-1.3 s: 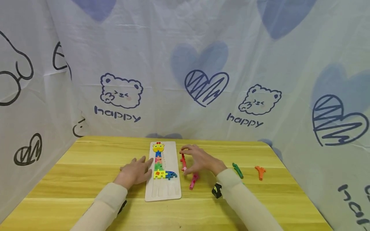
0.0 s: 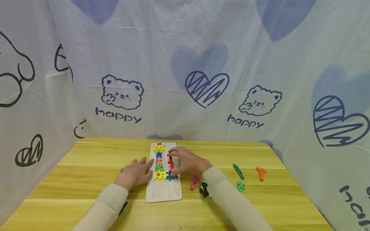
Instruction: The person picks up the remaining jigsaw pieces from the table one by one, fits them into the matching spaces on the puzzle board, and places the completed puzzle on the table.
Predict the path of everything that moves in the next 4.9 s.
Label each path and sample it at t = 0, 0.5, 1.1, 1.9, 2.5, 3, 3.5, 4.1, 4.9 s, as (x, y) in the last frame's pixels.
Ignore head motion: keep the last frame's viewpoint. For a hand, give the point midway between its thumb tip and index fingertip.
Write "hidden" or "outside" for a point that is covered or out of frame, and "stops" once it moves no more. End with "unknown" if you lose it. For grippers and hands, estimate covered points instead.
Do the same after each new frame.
long red puzzle piece: (171, 164) (167, 162) (164, 160) (163, 160) (163, 159) (163, 160) stops
right hand: (168, 162) (164, 161) (161, 159) (161, 159) (161, 159) (160, 159) (161, 159) (160, 161) (159, 163)

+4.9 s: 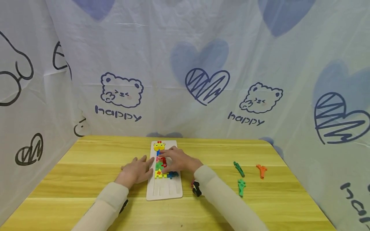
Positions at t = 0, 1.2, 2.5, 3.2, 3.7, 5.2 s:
pink leg puzzle piece: (193, 184) (193, 184) (194, 182) (187, 181) (178, 182) (164, 184)
right hand: (160, 161) (186, 172) (189, 179) (182, 178) (174, 179) (161, 181)

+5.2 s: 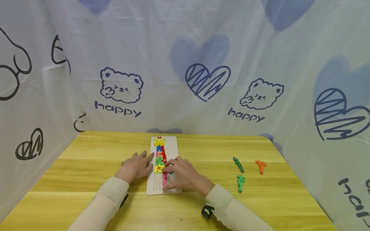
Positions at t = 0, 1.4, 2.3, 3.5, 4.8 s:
pink leg puzzle piece: (165, 180) (157, 182) stops
right hand: (161, 177) (154, 180) stops

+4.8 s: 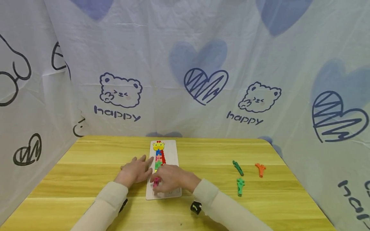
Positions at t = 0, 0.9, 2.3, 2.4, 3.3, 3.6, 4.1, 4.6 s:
right hand: (152, 183) (153, 186) (184, 176) (189, 176) (228, 184) (231, 185) stops

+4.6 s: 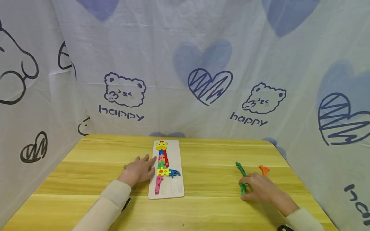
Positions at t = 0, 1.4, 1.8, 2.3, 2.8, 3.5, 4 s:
light green leg puzzle piece: (243, 188) (204, 177) (194, 177) (185, 178) (177, 180) (168, 182) (165, 184)
right hand: (235, 188) (200, 175) (190, 175) (181, 176) (173, 177) (164, 181) (161, 182)

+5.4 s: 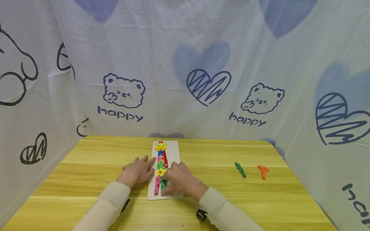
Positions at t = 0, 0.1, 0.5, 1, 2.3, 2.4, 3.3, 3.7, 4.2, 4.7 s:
orange leg puzzle piece: (263, 171) (263, 171) (263, 171) (263, 171) (263, 171) (263, 171) (263, 172) (259, 171) (243, 166) (223, 167)
right hand: (161, 184) (161, 184) (161, 185) (177, 173) (240, 167) (243, 168) (254, 171) (250, 168) (237, 163) (218, 164)

